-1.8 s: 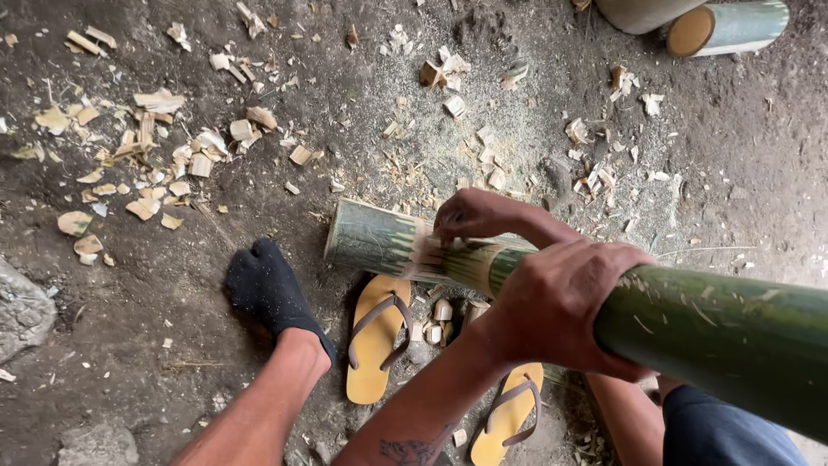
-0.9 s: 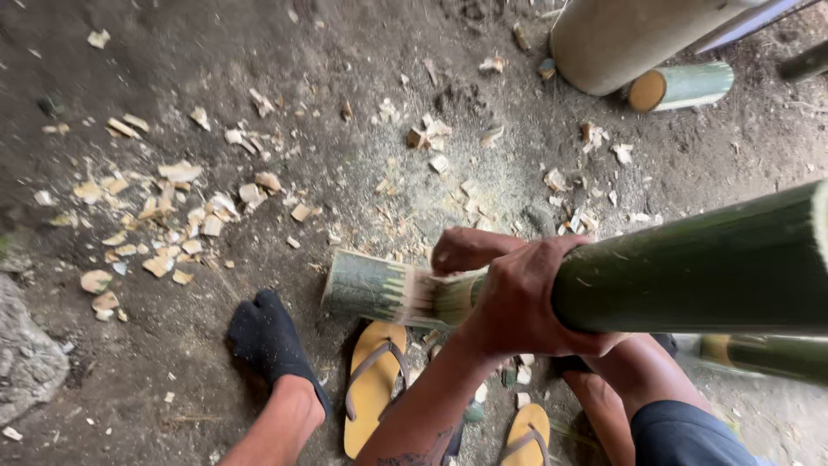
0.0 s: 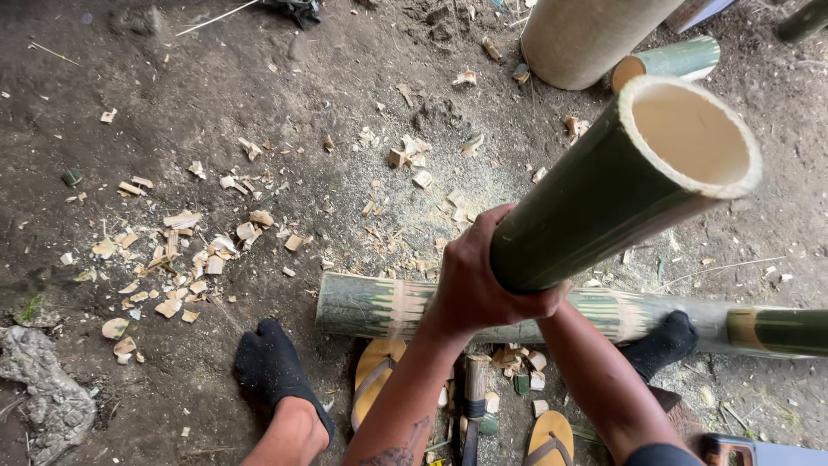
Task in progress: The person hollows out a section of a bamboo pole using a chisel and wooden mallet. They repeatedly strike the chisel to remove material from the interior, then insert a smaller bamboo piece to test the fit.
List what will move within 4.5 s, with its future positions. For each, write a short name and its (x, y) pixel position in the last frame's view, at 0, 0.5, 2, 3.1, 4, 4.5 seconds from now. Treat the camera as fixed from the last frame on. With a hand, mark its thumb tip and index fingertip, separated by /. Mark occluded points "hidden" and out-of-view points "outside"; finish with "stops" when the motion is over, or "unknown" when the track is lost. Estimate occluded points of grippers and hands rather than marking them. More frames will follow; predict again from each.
green bamboo tube with tapered end: (595, 201) (579, 193) (559, 330) (515, 400) (495, 461) (477, 450)
left hand: (562, 283)/(522, 207) (554, 281)/(511, 204) (556, 386)/(524, 314) (513, 422)/(492, 347) (535, 414)/(509, 343) (555, 408)/(527, 338)
right hand: (474, 285)/(462, 276) (479, 273)/(473, 258) (452, 353)/(451, 343) (426, 331)/(413, 326) (428, 347)/(422, 347) (437, 354)/(444, 358)

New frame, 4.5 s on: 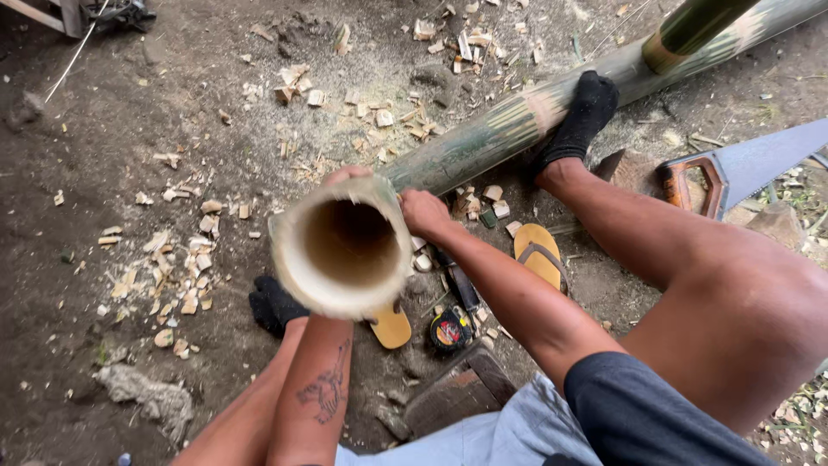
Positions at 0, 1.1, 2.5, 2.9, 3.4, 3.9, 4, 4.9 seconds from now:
green bamboo tube with tapered end: (349, 239) (651, 189) (645, 98) (659, 113) (670, 126) (665, 120) (667, 113) (708, 102)
short yellow pencil: hidden (800, 227) (663, 248) stops
tan wooden club mallet: hidden (683, 313) (683, 313) (697, 286) (731, 307) (800, 267) stops
left hand: (394, 178)/(340, 139) (682, 154)/(636, 101) (678, 139)/(631, 95) (686, 156)/(649, 117) (698, 167)/(656, 124) (695, 169)/(651, 125) (691, 167)/(652, 132) (751, 102)/(679, 65)
right hand: (394, 216)/(409, 217) (771, 265)/(767, 247) (680, 210)/(714, 198) (668, 279)/(725, 296) (638, 322)/(684, 342) (689, 338)/(681, 343) (710, 347)/(691, 348) (681, 359)/(699, 372)

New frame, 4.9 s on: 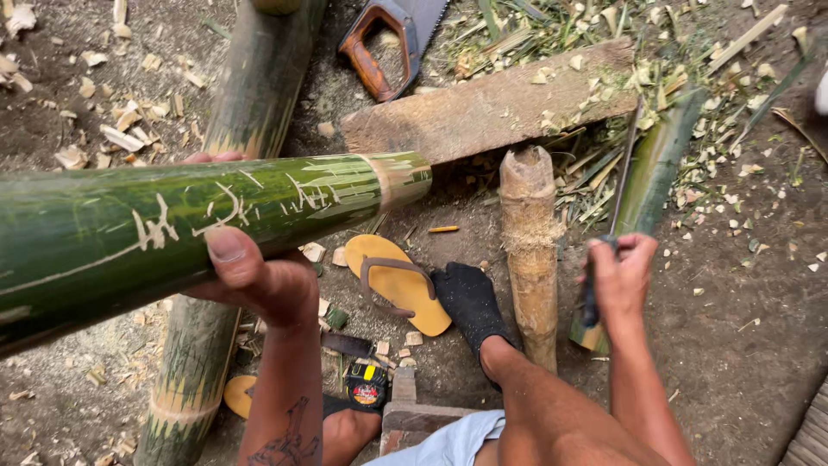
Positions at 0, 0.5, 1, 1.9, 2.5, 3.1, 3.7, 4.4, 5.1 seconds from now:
green bamboo tube with tapered end: (213, 227) (241, 200) (254, 153) (236, 193) (244, 200) (252, 207) (251, 200) (248, 196) (263, 202)
machete with dark handle: (618, 201) (504, 117) (591, 121) (511, 101) (495, 99) (498, 119) (525, 95) (497, 102) (502, 97)
left hand: (226, 231)/(142, 180) (261, 210)/(174, 164) (295, 174)/(221, 116) (342, 185)/(242, 122) (361, 195)/(285, 125) (364, 207)/(296, 126) (355, 215)/(281, 125) (362, 186)/(257, 126) (375, 207)/(295, 125)
right hand: (589, 242)/(620, 235) (471, 209)/(499, 191) (547, 207)/(578, 190) (492, 184)/(515, 170) (484, 174)/(495, 173) (498, 179)/(509, 178) (514, 177)/(527, 175) (501, 181)/(515, 177) (487, 174)/(496, 172)

